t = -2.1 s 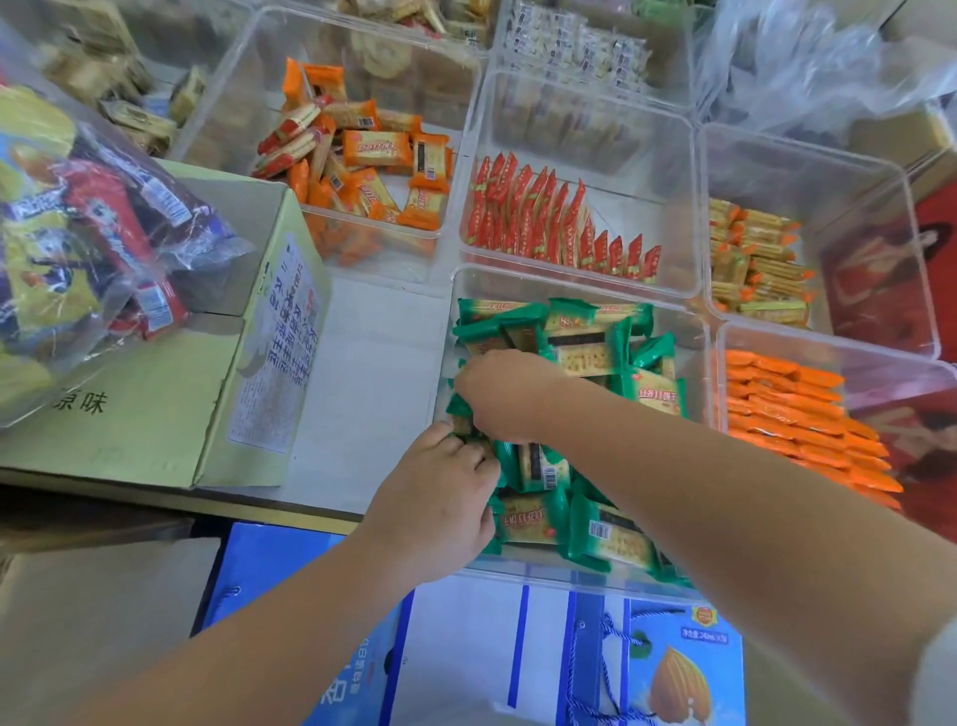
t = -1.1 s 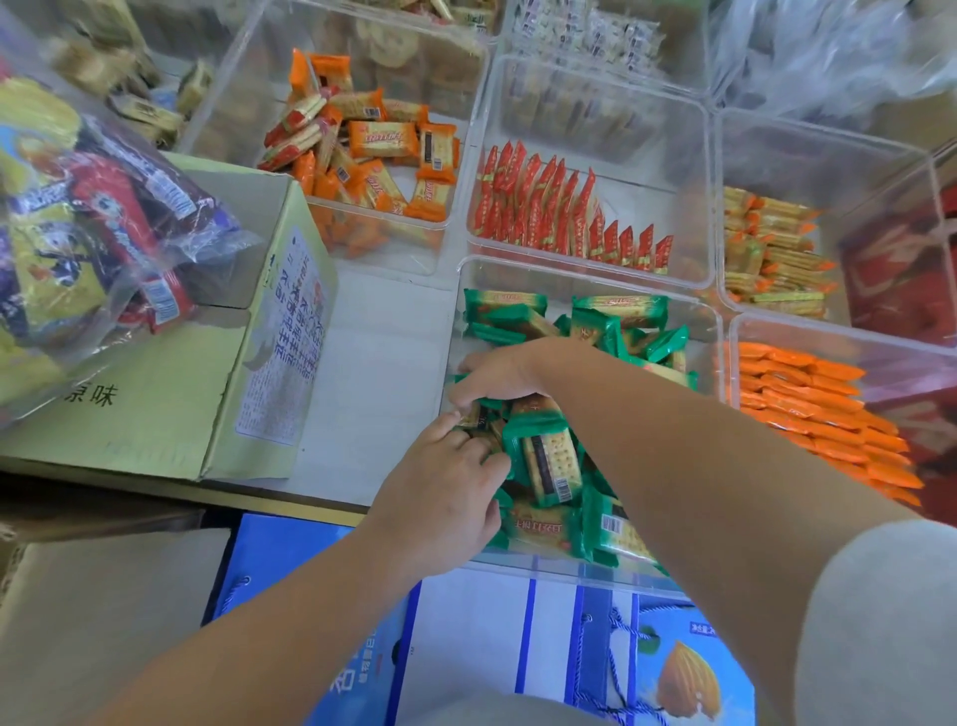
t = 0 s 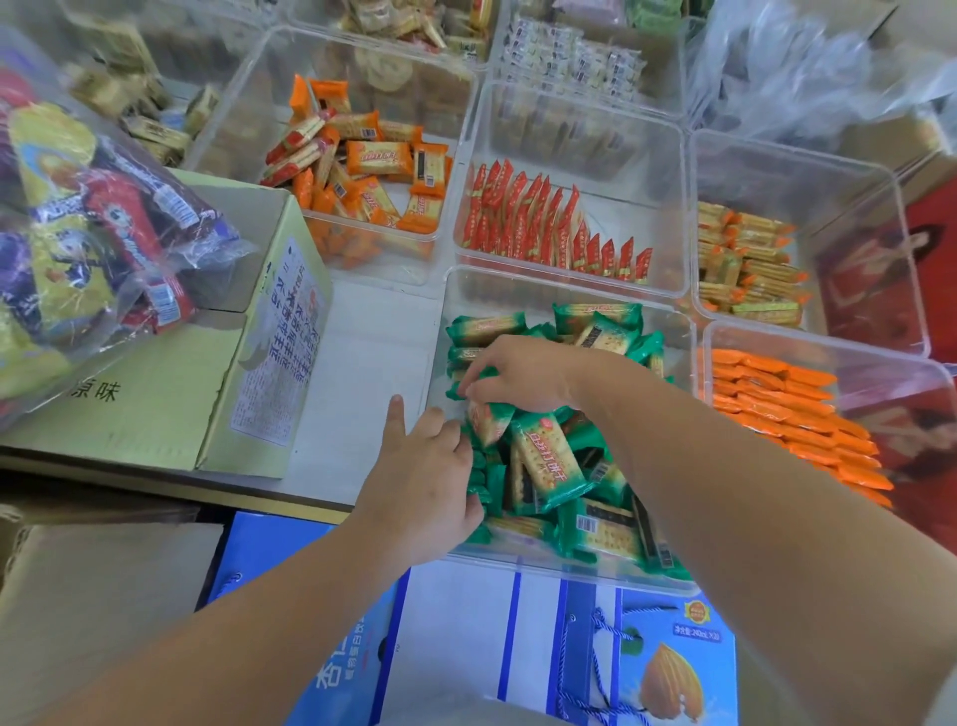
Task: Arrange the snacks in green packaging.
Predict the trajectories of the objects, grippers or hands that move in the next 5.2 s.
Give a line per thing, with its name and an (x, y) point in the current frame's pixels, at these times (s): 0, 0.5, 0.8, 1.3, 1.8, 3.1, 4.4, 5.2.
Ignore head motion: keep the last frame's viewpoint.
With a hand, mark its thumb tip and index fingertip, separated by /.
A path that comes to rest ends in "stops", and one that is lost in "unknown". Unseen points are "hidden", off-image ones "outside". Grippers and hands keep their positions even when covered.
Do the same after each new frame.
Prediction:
green cracker packet: (487, 416) (474, 398) (462, 406) (456, 398) hidden hidden hidden hidden
green cracker packet: hidden hidden hidden hidden hidden (470, 350) (471, 359) (501, 352)
left hand: (477, 495)/(449, 465) (475, 497)/(450, 466) (478, 495)/(454, 469) (481, 491)/(468, 408) (477, 498)/(463, 422) (490, 483)/(472, 394) (490, 485)/(473, 401) (466, 369)/(471, 363)
right hand: (466, 386)/(463, 394) (463, 411)/(484, 375) (464, 412)/(485, 406) (480, 400)/(485, 406) (483, 393)/(473, 383) (480, 352)/(474, 322) (489, 356)/(489, 340) (531, 410)/(546, 386)

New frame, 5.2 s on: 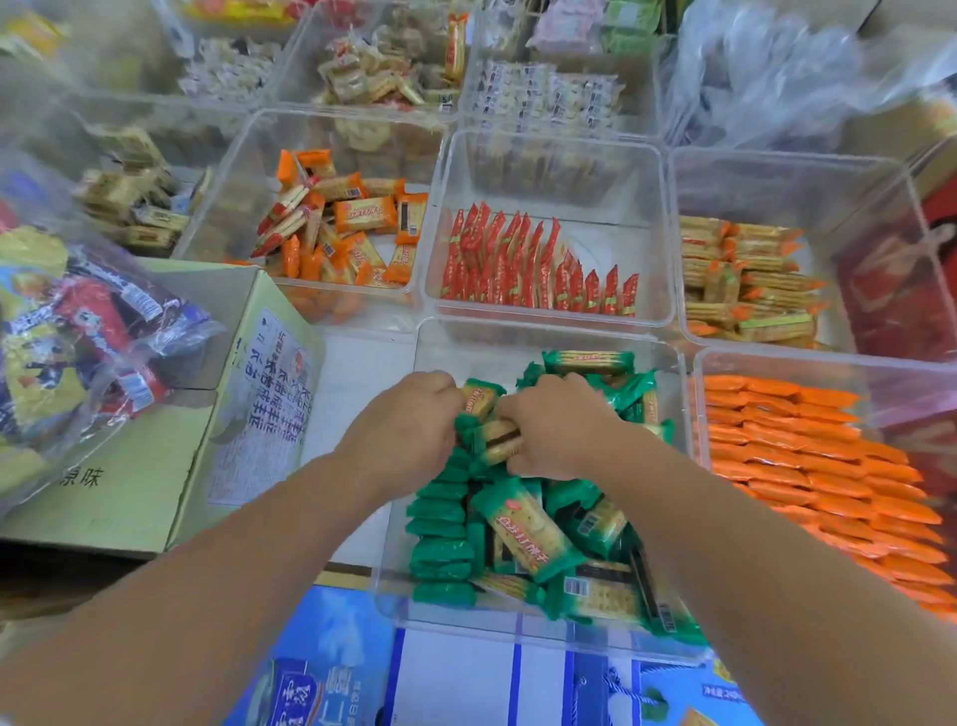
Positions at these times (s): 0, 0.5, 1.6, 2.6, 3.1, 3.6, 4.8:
green cracker packet: (477, 401) (487, 397) (469, 437) hidden hidden hidden hidden
green cracker packet: (496, 440) (536, 452) (535, 453) (480, 372) (459, 367) (487, 347) (463, 392)
left hand: (440, 422)/(448, 415) (483, 427)/(480, 403) (460, 454)/(469, 415) (457, 444)/(451, 432) (453, 443)/(458, 407) (451, 445)/(459, 401) (456, 444)/(462, 383)
right hand: (512, 459)/(524, 434) (548, 476)/(524, 425) (546, 484)/(516, 428) (507, 387)/(491, 355) (456, 391)/(464, 368) (491, 370)/(492, 348) (505, 403)/(505, 381)

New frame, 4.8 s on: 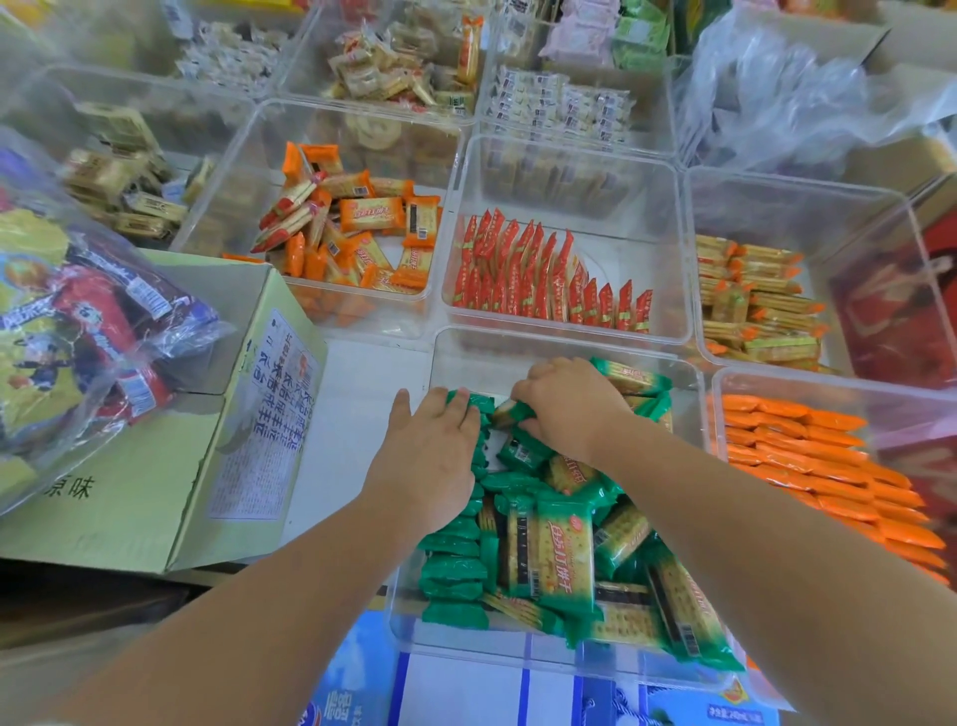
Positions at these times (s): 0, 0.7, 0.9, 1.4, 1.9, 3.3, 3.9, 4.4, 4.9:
green cracker packet: (513, 412) (479, 383) (481, 388) (469, 384) stops
green cracker packet: hidden hidden hidden (516, 412) (499, 354) (474, 368) (478, 365) (476, 364) (468, 367)
left hand: (468, 458)/(474, 394) (465, 452)/(475, 387) (466, 452)/(478, 385) (465, 455)/(476, 390) (466, 455)/(479, 393) (477, 461)/(477, 388) (434, 455)/(426, 406) (427, 464)/(433, 413) (425, 464)/(435, 413)
right hand: (519, 416)/(518, 393) (476, 385)/(479, 381) (485, 395)/(474, 379) (547, 433)/(532, 409) (523, 363)/(528, 358) (495, 368)/(485, 366) (470, 355)/(480, 373) (455, 354)/(468, 381) (449, 354)/(467, 398)

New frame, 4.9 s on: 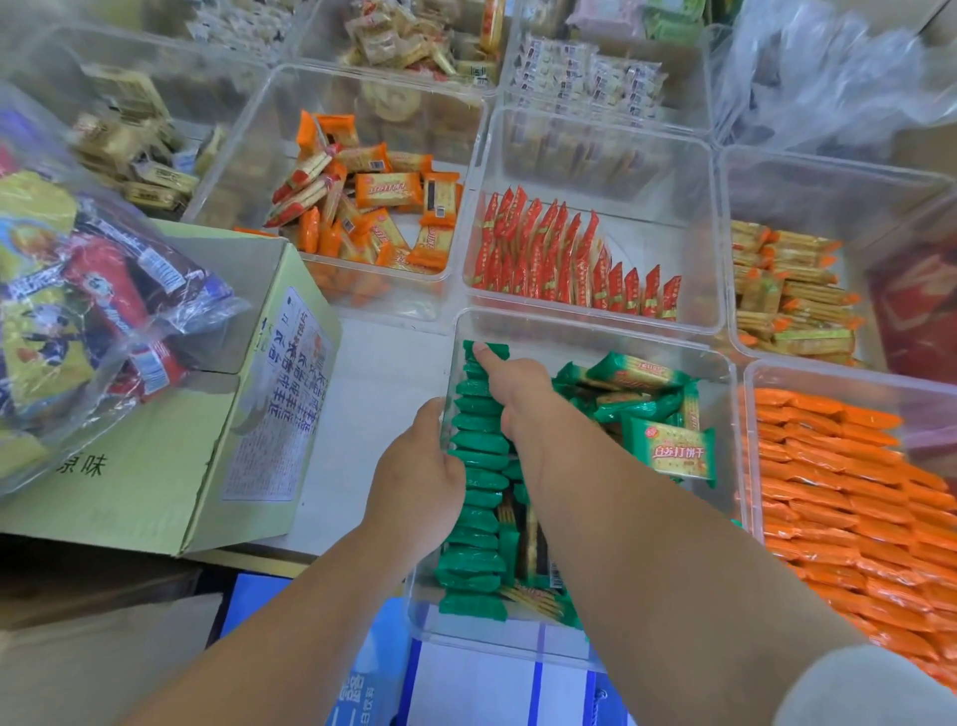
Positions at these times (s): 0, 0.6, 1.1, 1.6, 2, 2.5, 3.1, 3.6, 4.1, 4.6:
bunch of green cracker packets: hidden (617, 540) (580, 564) (590, 575) (645, 580) (638, 560) (654, 563) (640, 586) (630, 585) (623, 577)
left hand: (442, 451)/(453, 399) (462, 476)/(464, 441) (526, 688)/(498, 607) (532, 608)/(534, 559) (554, 594)/(570, 469) (557, 588)/(585, 464) (600, 539)/(602, 460) (578, 509)/(575, 528) (624, 523)/(556, 534) (621, 515)/(584, 538)
right hand: (467, 339)/(483, 383) (501, 457)/(501, 432) (561, 621)/(558, 545) (583, 600)/(581, 528) (657, 646)/(683, 516) (595, 622)/(640, 490) (620, 577)/(715, 479) (659, 524)/(673, 532) (637, 527)/(646, 523) (645, 498)/(650, 506)

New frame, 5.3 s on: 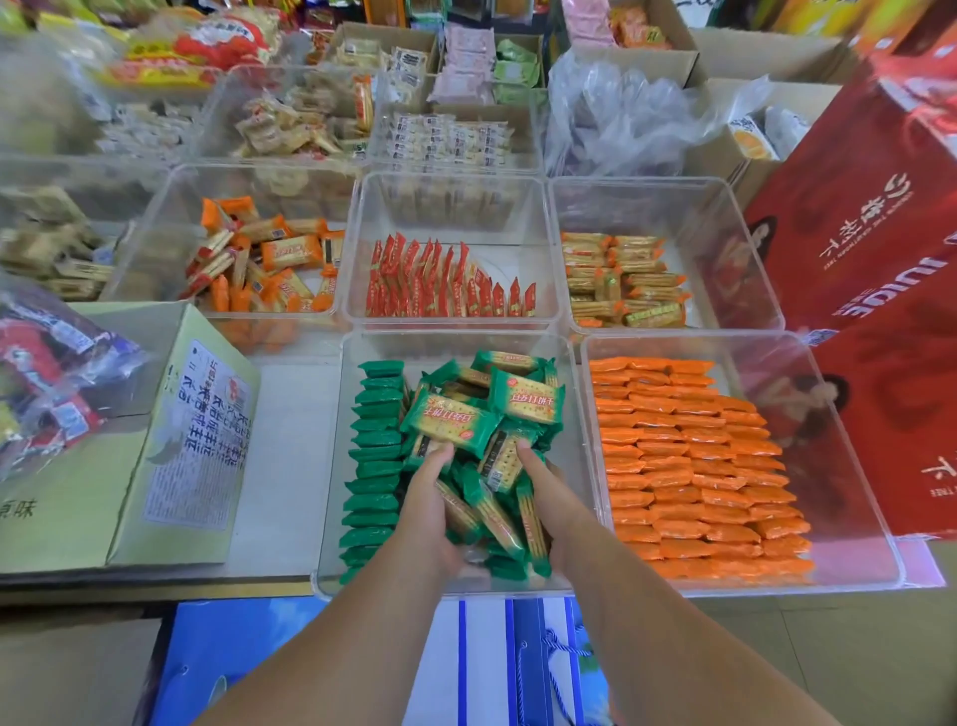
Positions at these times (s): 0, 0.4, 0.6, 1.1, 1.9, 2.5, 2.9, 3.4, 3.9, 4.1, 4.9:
bunch of green cracker packets: (487, 494) (493, 458) (485, 416) (443, 411) (479, 423) stops
small stack of green cracker packets: hidden hidden hidden hidden (330, 476) (360, 520) (344, 519) (344, 516) (376, 512) (378, 511) (404, 504)
green cracker packet: hidden hidden hidden hidden (408, 505) (435, 532) (401, 537) (427, 519) (429, 515) (437, 513) (439, 517)
left hand: (468, 445)/(482, 470) (503, 416)/(487, 427) (494, 367)/(481, 380) (422, 419)/(411, 384) (342, 494)/(316, 468) (369, 545)/(344, 535) (354, 543)/(335, 519) (351, 540)/(327, 513) (380, 536)/(359, 510) (381, 540)/(359, 513) (418, 528)/(392, 488)
right hand: (514, 441)/(507, 461) (517, 415)/(469, 443) (516, 375)/(471, 399) (448, 434)/(480, 409) (391, 552)/(395, 504) (428, 554)/(453, 509) (424, 554)/(424, 531) (405, 577)/(475, 588) (413, 570)/(440, 527) (440, 499)/(457, 522) (472, 544)/(428, 543)

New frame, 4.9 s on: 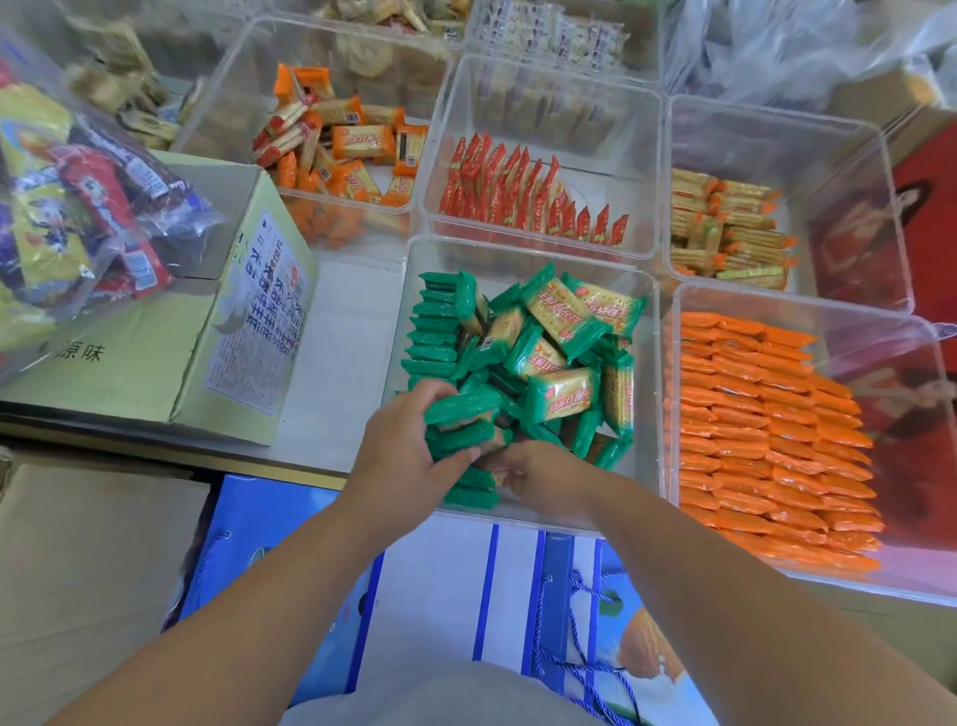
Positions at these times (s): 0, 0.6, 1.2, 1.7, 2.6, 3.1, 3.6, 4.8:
small stack of green cracker packets: (462, 424) (473, 452) (484, 460) (490, 465) (484, 465) stops
green cracker packet: hidden hidden (523, 436) (536, 444) (490, 425) (483, 426) (476, 425) (472, 407)
left hand: (479, 449)/(461, 403) (447, 468)/(471, 434) (451, 470)/(481, 442) (482, 458)/(499, 430) (454, 457)/(451, 447) (459, 453)/(454, 400) (439, 438)/(434, 387) (448, 410)/(432, 356)
right hand: (520, 477)/(474, 468) (509, 488)/(514, 466) (559, 450)/(544, 425) (540, 449)/(544, 432) (507, 418)/(502, 416) (482, 418)/(501, 419) (484, 405)/(495, 430) (489, 395)/(520, 394)

